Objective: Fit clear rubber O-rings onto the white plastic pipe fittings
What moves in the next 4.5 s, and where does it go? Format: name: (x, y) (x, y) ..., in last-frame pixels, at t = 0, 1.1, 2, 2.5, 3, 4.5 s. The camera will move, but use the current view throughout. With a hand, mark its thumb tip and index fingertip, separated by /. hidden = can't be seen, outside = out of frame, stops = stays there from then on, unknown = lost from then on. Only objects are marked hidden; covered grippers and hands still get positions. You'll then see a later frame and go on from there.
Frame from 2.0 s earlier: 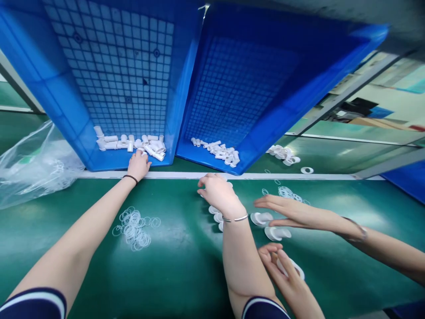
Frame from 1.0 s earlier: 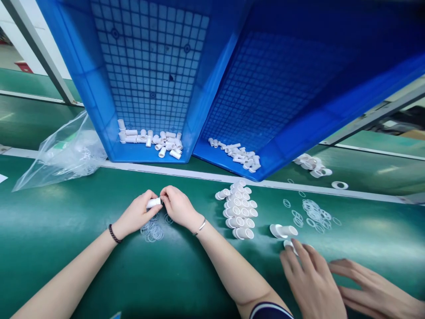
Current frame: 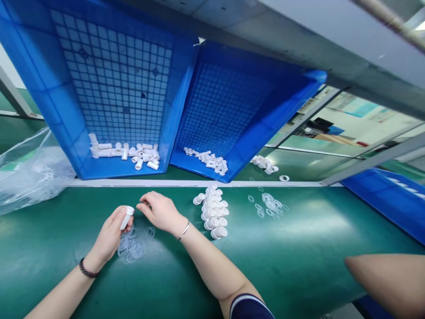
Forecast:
white plastic pipe fitting: (127, 217) (131, 212) (120, 213) (128, 219) (129, 219) (192, 207)
short white plastic insert: hidden (140, 192) (121, 202) (134, 214) (135, 217) hidden
left hand: (128, 207)/(132, 213) (133, 215)/(137, 209) (120, 207)/(123, 200) (135, 219)/(135, 212) (133, 223)/(134, 214) (142, 178)/(145, 172)
right hand: (141, 201)/(143, 200) (143, 195)/(138, 188) (147, 221)/(148, 224) (140, 210)/(139, 212) (138, 210)/(138, 212) (196, 207)/(194, 208)

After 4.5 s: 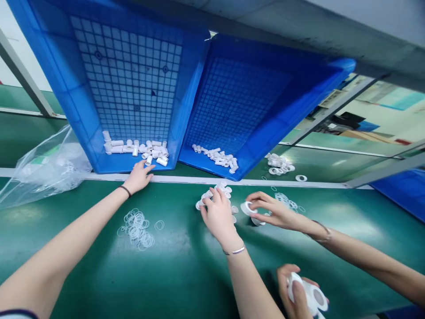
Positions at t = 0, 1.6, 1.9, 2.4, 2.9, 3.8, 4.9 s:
white plastic pipe fitting: (149, 160) (142, 211) (148, 212) (145, 205) (139, 206) (138, 199) (143, 209)
short white plastic insert: hidden hidden hidden hidden hidden (138, 193) (148, 206)
left hand: (153, 174)/(155, 169) (148, 211)/(147, 208) (150, 215)/(151, 210) (144, 204)/(146, 204) (139, 199)/(143, 200) (141, 200)/(140, 189) (150, 210)/(151, 206)
right hand: (205, 204)/(204, 206) (154, 207)/(152, 210) (153, 203)/(155, 207) (149, 206)/(148, 204) unknown

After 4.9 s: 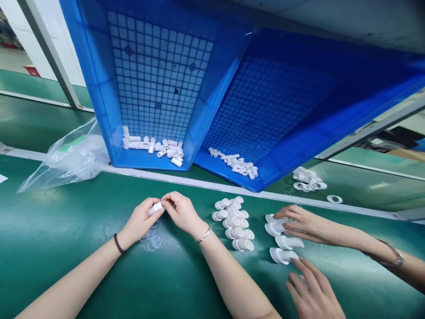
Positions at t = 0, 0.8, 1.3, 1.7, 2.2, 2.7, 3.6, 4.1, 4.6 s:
white plastic pipe fitting: (155, 208) (153, 201) (149, 207) (151, 210) (150, 200) (211, 204) stops
white plastic pipe fitting: hidden hidden hidden hidden hidden hidden (143, 182) (149, 193) (156, 208)
short white plastic insert: (160, 206) (155, 198) (151, 196) (153, 198) hidden hidden hidden hidden hidden
left hand: (162, 210)/(163, 206) (154, 200)/(155, 200) (150, 194)/(154, 191) (151, 196)/(154, 194) (149, 195)/(152, 196) (155, 168)/(160, 162) (146, 183)/(142, 178) (152, 195)/(153, 187) (163, 211)/(160, 208)
right hand: (164, 202)/(162, 203) (158, 199)/(157, 199) (159, 203)/(158, 198) (158, 205)/(155, 202) (155, 209)/(153, 206) (215, 202)/(213, 200) (154, 217)/(149, 216) (163, 212)/(159, 211) (165, 204)/(164, 206)

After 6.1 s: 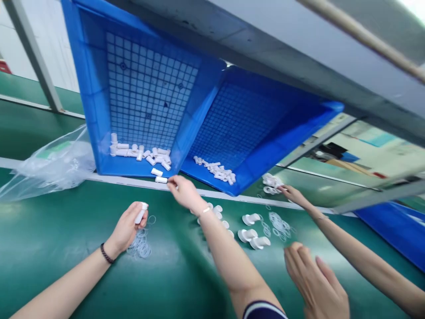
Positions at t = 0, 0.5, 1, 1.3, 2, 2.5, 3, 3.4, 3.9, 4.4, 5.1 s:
white plastic pipe fitting: (141, 213) (144, 211) (150, 212) (141, 206) (141, 211) (144, 216) (147, 216) (143, 207) (147, 212) (146, 203) (145, 212)
short white plastic insert: hidden hidden hidden (146, 199) hidden hidden (152, 215) (148, 204) (152, 211) (146, 200) (146, 203)
left hand: (145, 205)/(147, 209) (145, 202)/(151, 205) (152, 208)/(153, 207) (146, 207)/(147, 202) (153, 213)/(151, 201) (152, 216)/(151, 212) (152, 218)/(152, 215) (150, 211)/(147, 203) (151, 214)/(152, 212) (146, 203)/(146, 200) (146, 201)/(147, 199)
right hand: (170, 185)/(169, 184) (212, 166)/(214, 170) unknown

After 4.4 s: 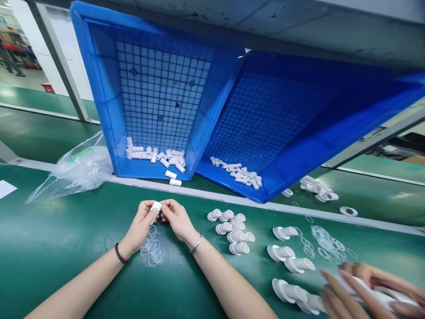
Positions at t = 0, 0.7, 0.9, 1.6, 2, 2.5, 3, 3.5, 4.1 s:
white plastic pipe fitting: (155, 208) (154, 218) (154, 218) (176, 198) (192, 201) (208, 204) stops
white plastic pipe fitting: (171, 175) (171, 175) (171, 175) (171, 175) (172, 173) (151, 202) (159, 213) (160, 208) (153, 210)
left hand: (156, 207)/(157, 205) (156, 206)/(158, 203) (155, 206)/(159, 204) (163, 196)/(166, 192) (169, 177)/(174, 172) (155, 199)/(153, 192) (166, 214)/(161, 211) (161, 208)/(161, 207) (157, 203)/(156, 207)
right hand: (160, 205)/(160, 207) (158, 210)/(162, 209) (158, 210)/(162, 209) (179, 203)/(177, 202) (196, 204)/(195, 201) (166, 210)/(164, 212) (168, 208)/(167, 210) (166, 202)/(165, 207) (169, 197)/(169, 193)

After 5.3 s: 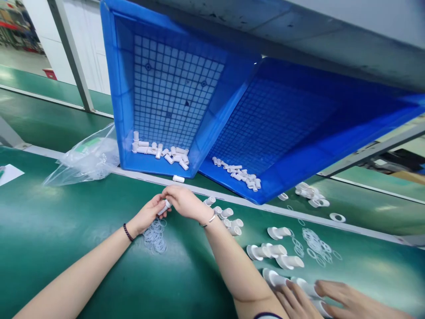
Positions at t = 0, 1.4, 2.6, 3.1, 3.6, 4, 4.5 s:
white plastic pipe fitting: (163, 208) (164, 210) (161, 206) (158, 200) (195, 206) (206, 211) (206, 211)
white plastic pipe fitting: (179, 179) (179, 179) (179, 179) (179, 179) (179, 179) (176, 178) (155, 191)
left hand: (168, 201)/(169, 201) (167, 212)/(168, 210) (163, 196)/(163, 192) (157, 193)/(158, 192) (177, 190)/(174, 187) (176, 178)/(173, 178) (160, 188)/(159, 184)
right hand: (167, 196)/(162, 199) (171, 202)/(170, 204) (166, 201)/(166, 200) (161, 209)/(164, 207) (196, 208)/(195, 209) (182, 217)/(179, 217) (161, 214)/(159, 215)

